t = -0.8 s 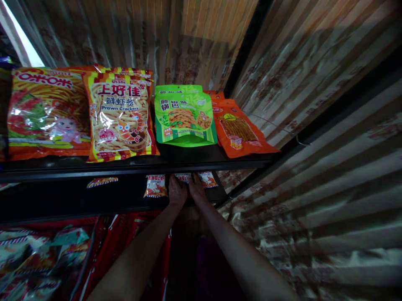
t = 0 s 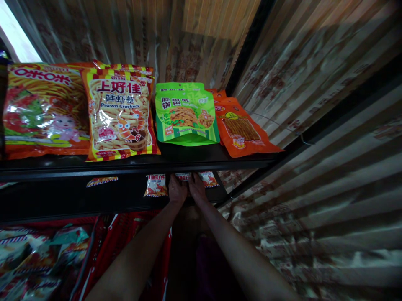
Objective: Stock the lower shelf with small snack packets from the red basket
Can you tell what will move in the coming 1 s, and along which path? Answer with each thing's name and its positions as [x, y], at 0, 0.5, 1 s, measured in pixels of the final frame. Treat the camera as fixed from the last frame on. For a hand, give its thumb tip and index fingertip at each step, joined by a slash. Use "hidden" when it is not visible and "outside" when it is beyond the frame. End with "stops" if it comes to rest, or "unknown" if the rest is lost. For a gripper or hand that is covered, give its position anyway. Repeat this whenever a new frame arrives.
small white and orange snack packet with striped ends: [183, 178] [183, 178] [182, 187]
left hand: [182, 182]/[173, 173] [185, 188]/[177, 177] [136, 280]/[149, 269]
right hand: [190, 175]/[191, 171] [191, 177]/[191, 171] [188, 194]/[183, 188]

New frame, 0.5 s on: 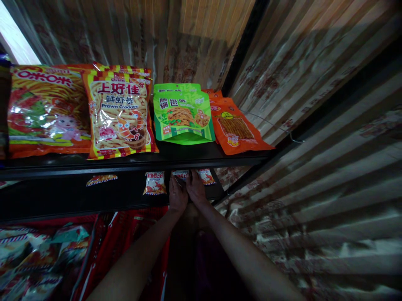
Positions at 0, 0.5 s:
small white and orange snack packet with striped ends: [181, 176] [180, 185]
left hand: [182, 186]/[175, 175] [136, 273]/[149, 262]
right hand: [189, 175]/[189, 169] [185, 191]/[181, 185]

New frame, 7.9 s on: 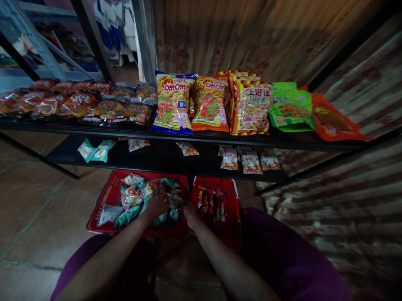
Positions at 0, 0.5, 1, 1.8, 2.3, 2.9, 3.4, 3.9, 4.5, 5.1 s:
small white and orange snack packet with striped ends: [175, 199] [172, 196] [193, 204] [207, 195] [204, 203] [191, 188] [191, 186] [190, 182] stops
left hand: [167, 200]/[165, 188] [169, 201]/[168, 193] [193, 200]/[191, 192] [199, 202]/[198, 195] unknown

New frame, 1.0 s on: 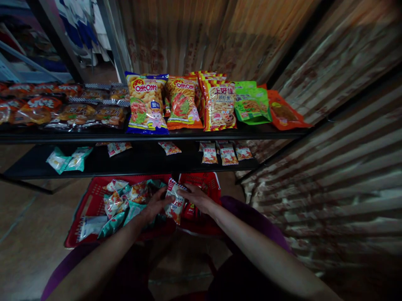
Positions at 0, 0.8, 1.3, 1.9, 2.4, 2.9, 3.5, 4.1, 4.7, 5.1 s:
small white and orange snack packet with striped ends: [175, 201] [188, 190] [186, 199] [173, 186] [174, 184] [172, 181] [174, 179] [175, 179] [172, 179] [179, 178]
right hand: [178, 191]/[176, 188] [197, 174]/[194, 179] [189, 181]/[187, 184] [185, 184]/[183, 184] [183, 194]/[185, 192] [180, 192]/[181, 188] [183, 191]/[183, 187] [182, 190]/[184, 189] [187, 183]/[186, 180] [185, 184]/[184, 180]

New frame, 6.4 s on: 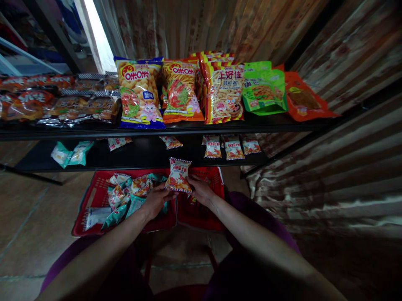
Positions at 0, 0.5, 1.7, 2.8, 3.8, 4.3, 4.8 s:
small white and orange snack packet with striped ends: [179, 176] [173, 181] [179, 185] [182, 181] [167, 188] [171, 189] [170, 185]
left hand: [173, 189]/[172, 187] [172, 190]/[171, 186] [182, 199]/[181, 200] [164, 189]/[159, 177] [167, 182]/[167, 178] [164, 176]/[170, 176] [159, 174]/[159, 176]
right hand: [185, 177]/[186, 176] [183, 179]/[182, 176] [194, 172]/[194, 174] [196, 168]/[196, 172] [188, 177]/[185, 176] [182, 190]/[178, 186] [181, 192]/[180, 188]

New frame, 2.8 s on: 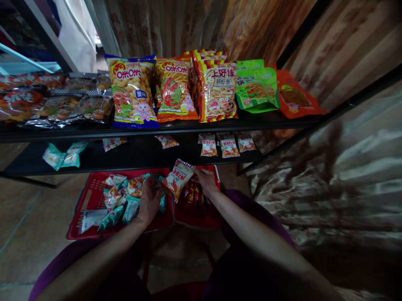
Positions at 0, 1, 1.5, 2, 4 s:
small white and orange snack packet with striped ends: [178, 180] [163, 188] [167, 188] [166, 185] [171, 196]
left hand: [160, 189]/[155, 177] [163, 181]/[163, 178] [160, 175]/[165, 176] [155, 174]/[155, 176] [170, 189]/[169, 183]
right hand: [192, 167]/[192, 171] [184, 176]/[181, 175] [178, 189]/[174, 186] [178, 191]/[177, 187] [181, 178]/[178, 178]

